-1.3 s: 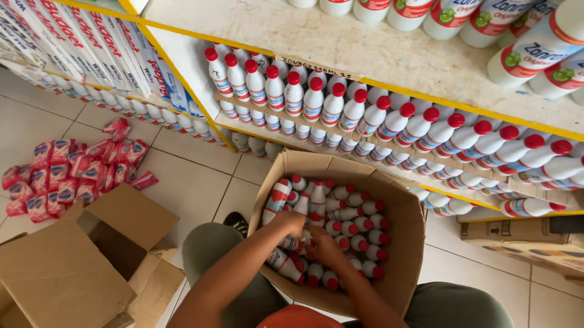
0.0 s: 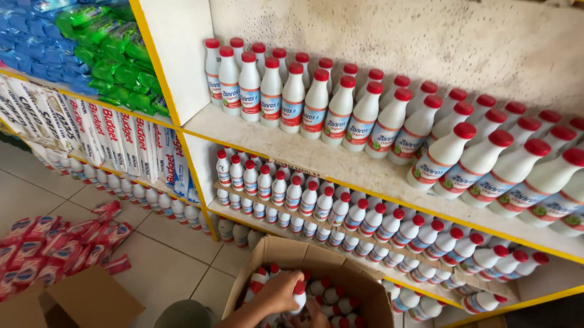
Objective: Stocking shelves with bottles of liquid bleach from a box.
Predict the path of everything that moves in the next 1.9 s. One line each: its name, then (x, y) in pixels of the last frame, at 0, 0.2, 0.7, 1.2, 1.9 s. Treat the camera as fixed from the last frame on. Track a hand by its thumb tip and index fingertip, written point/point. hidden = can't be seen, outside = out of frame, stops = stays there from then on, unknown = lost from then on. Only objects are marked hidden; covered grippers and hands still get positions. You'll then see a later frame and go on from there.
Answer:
white Zonrox bleach bottle with red cap: (297, 300) (320, 262) (396, 168) (399, 157) (399, 149)
left hand: (296, 305)/(299, 285) (321, 269)/(322, 236) (400, 183)/(398, 133) (399, 170)/(394, 141) (385, 173)/(376, 157)
right hand: (289, 318)/(297, 297) (313, 277)/(322, 263) (376, 194)/(394, 182) (381, 184)/(401, 174) (389, 184)/(397, 178)

